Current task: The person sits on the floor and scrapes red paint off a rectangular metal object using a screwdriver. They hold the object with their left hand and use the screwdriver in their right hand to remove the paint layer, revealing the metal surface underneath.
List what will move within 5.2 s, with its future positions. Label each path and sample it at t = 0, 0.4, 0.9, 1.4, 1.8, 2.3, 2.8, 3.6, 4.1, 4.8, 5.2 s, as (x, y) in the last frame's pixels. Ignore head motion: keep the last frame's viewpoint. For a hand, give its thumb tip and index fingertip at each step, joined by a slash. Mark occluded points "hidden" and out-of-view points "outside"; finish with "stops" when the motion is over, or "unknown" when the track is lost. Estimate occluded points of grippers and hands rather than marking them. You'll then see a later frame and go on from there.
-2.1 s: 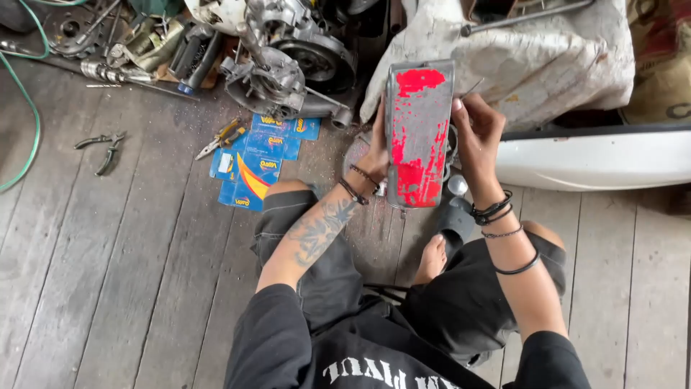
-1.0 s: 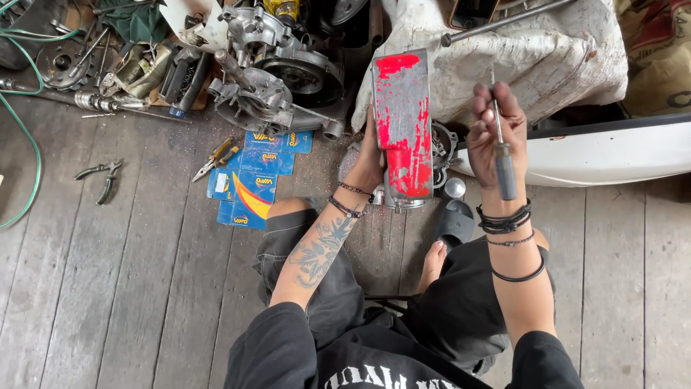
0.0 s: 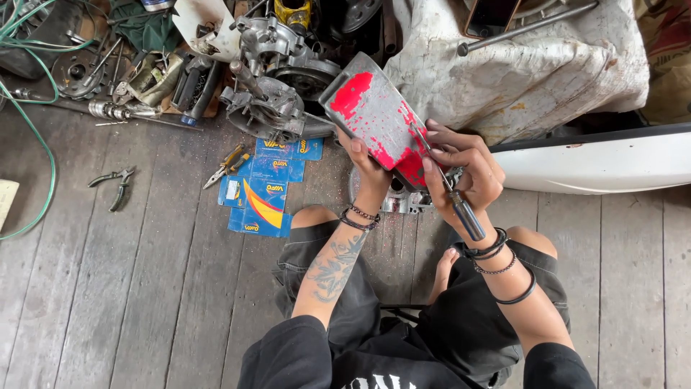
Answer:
screwdriver with dark blue handle: (448, 186) (437, 181) (428, 178) (433, 174) (431, 169) (434, 162) (435, 166) (438, 165) (439, 168) (430, 167) (431, 161)
left hand: (354, 141)/(334, 105) (348, 146)/(314, 112) (358, 132)/(315, 108) (360, 117)/(333, 96) (356, 108)/(325, 96) (364, 109)/(337, 101) (361, 113)/(341, 101) (371, 110)/(354, 96) (364, 107)/(359, 98) (359, 101)/(341, 89) (370, 104)/(357, 93)
right hand: (423, 156)/(433, 156) (414, 149)/(420, 158) (412, 137)/(413, 145) (411, 137)/(413, 146) (409, 134)/(413, 145) (417, 127)/(417, 136) (414, 130)/(416, 138) (417, 131)/(421, 139) (418, 136)/(423, 146) (414, 135)/(418, 139) (419, 127)/(421, 132)

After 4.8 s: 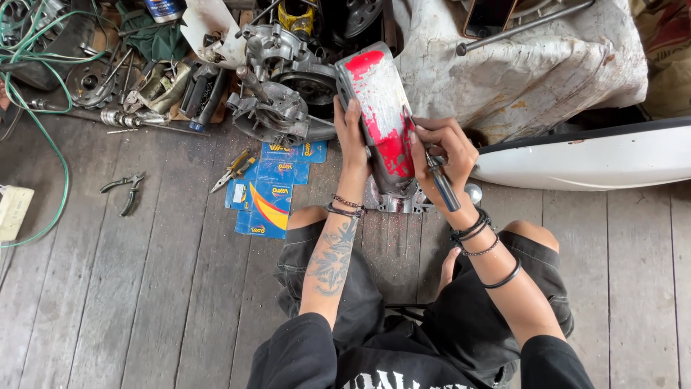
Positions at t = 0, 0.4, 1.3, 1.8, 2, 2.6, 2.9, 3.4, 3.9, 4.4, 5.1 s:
rectangular metal cover with chipped red paint: (379, 112) (385, 116) (387, 118) (372, 117) (349, 116) (268, 148) (228, 168) (255, 153) (277, 165) (313, 154) (302, 158)
screwdriver with dark blue handle: (431, 162) (432, 156) (435, 161) (423, 161) (404, 170) (331, 204) (290, 221) (333, 193) (340, 176) (389, 130) (404, 188)
left hand: (361, 101)/(344, 91) (371, 103)/(359, 94) (370, 105)/(364, 98) (356, 104)/(339, 92) (330, 108)/(305, 99) (238, 152)/(229, 138) (201, 201)/(181, 175) (222, 185)/(222, 146) (226, 143)/(238, 132) (250, 131)/(293, 128) (262, 135)/(292, 128)
right hand: (415, 131)/(418, 135) (419, 124)/(421, 128) (424, 124)/(423, 132) (404, 128)/(409, 133) (383, 137)/(388, 143) (293, 177)/(305, 178) (255, 197)/(267, 204) (293, 169)/(304, 171) (299, 149)/(315, 154) (353, 98)/(364, 109) (355, 165)/(371, 171)

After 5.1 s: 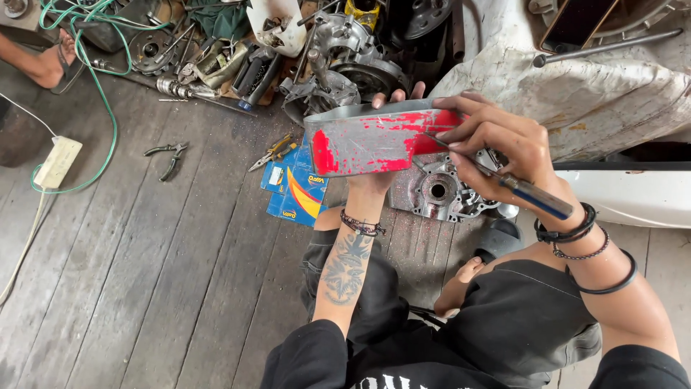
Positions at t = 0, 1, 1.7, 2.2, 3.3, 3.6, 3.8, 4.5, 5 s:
rectangular metal cover with chipped red paint: (378, 140) (356, 126) (368, 120) (379, 122) (389, 118) (409, 100) (402, 102) (409, 109) (420, 114)
screwdriver with dark blue handle: (499, 177) (451, 185) (453, 181) (456, 174) (460, 167) (474, 157) (468, 161) (476, 178) (480, 174)
left hand: (344, 113)/(375, 110) (315, 143)/(359, 99) (326, 124)/(372, 97) (337, 119)/(384, 97) (357, 113)/(396, 100) (378, 96)/(394, 89) (396, 98)/(362, 95) (399, 113)/(380, 91) (408, 108)/(393, 94)
right hand: (451, 149)/(465, 157) (418, 156)/(423, 159) (419, 156)/(427, 164) (425, 150)/(435, 159) (434, 146)/(438, 151) (452, 126)/(456, 136) (447, 130)/(452, 141) (450, 145)/(454, 154) (454, 144)/(457, 149)

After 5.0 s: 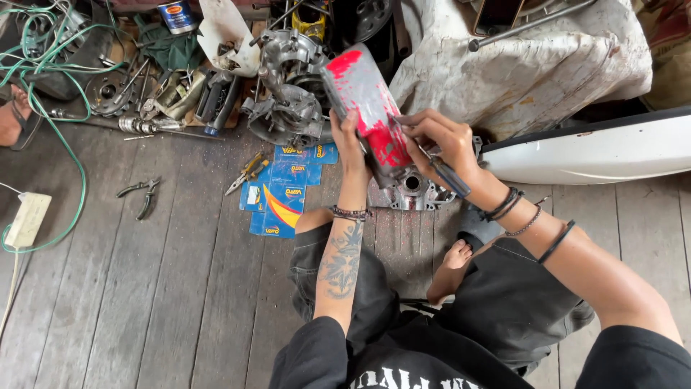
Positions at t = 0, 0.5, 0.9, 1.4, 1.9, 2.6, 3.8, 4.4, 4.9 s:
rectangular metal cover with chipped red paint: (370, 111) (377, 112) (360, 110) (359, 109) (358, 110) (354, 109) (352, 109) (335, 109) (337, 110)
screwdriver with dark blue handle: (431, 158) (434, 157) (430, 165) (430, 163) (428, 165) (426, 170) (420, 158) (414, 148) (414, 154)
left hand: (356, 107)/(344, 96) (368, 113)/(358, 98) (348, 98)/(325, 99) (346, 104)/(323, 102) (345, 108)/(327, 99) (337, 111)/(327, 105) (343, 105)/(319, 98) (335, 120)/(299, 125) (348, 117)/(302, 120)
right hand: (402, 134)/(406, 138) (410, 129)/(412, 135) (400, 140)/(403, 142) (399, 139)/(404, 145) (397, 141)/(405, 148) (397, 142)/(401, 152) (395, 132)/(397, 136) (382, 125)/(386, 128) (385, 125)/(389, 134)

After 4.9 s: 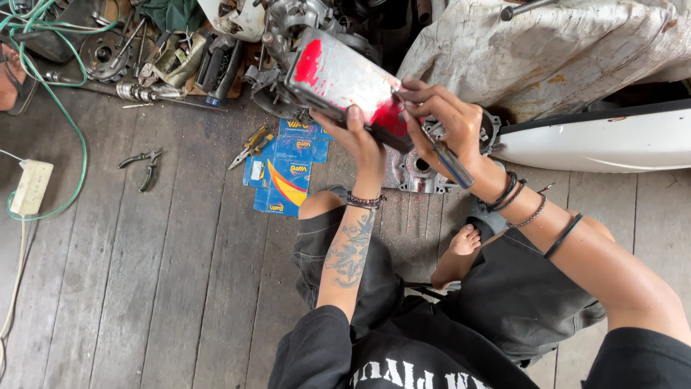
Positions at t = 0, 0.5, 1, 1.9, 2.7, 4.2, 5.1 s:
rectangular metal cover with chipped red paint: (350, 86) (347, 87) (344, 87) (351, 87) (367, 84) (383, 81) (388, 86)
screwdriver with dark blue handle: (434, 143) (435, 147) (435, 139) (435, 140) (440, 140) (451, 152) (456, 151)
left hand: (361, 95)/(310, 96) (349, 103)/(313, 96) (344, 101)/(309, 100) (353, 97)/(314, 99) (366, 83)/(342, 72) (366, 85)/(369, 80) (375, 88)/(370, 80)
right hand: (404, 108)/(408, 119) (398, 119)/(404, 128) (403, 108)/(406, 113) (403, 107)/(408, 118) (411, 112)/(415, 120) (421, 127)/(429, 135) (425, 122)/(438, 136)

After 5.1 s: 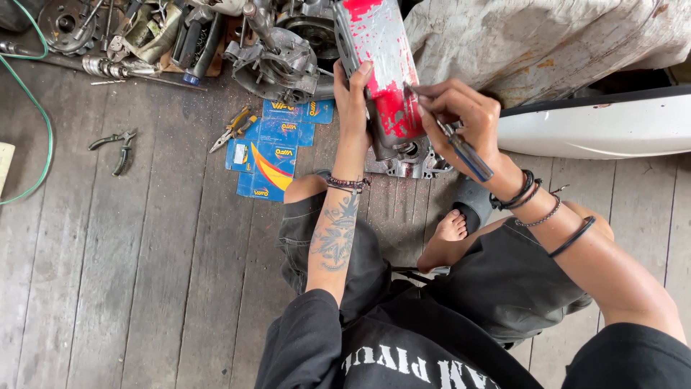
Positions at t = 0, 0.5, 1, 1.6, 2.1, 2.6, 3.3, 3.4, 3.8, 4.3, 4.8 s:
rectangular metal cover with chipped red paint: (379, 65) (385, 66) (385, 67) (387, 68) (380, 65) (389, 67) (388, 70) (388, 70) (389, 72) (386, 70) (399, 74)
screwdriver with dark blue handle: (449, 134) (452, 129) (453, 132) (452, 128) (449, 124) (453, 119) (453, 121) (451, 119) (454, 125) (453, 126) (459, 107)
left hand: (366, 67)/(360, 58) (373, 69)/(364, 58) (371, 70)/(366, 59) (374, 70)/(365, 52) (369, 71)/(356, 52) (383, 76)/(358, 48) (381, 75)/(364, 52) (380, 74)/(365, 53) (380, 76)/(364, 52) (378, 75)/(362, 50) (389, 81)/(369, 50)
right hand: (418, 103)/(431, 118) (426, 96)/(430, 108) (422, 101)/(431, 112) (424, 97)/(433, 107) (425, 91)/(431, 103) (428, 80)/(434, 94) (427, 80)/(434, 98) (428, 81)/(437, 98) (430, 85)/(436, 99) (428, 87)/(436, 102) (436, 66)/(441, 81)

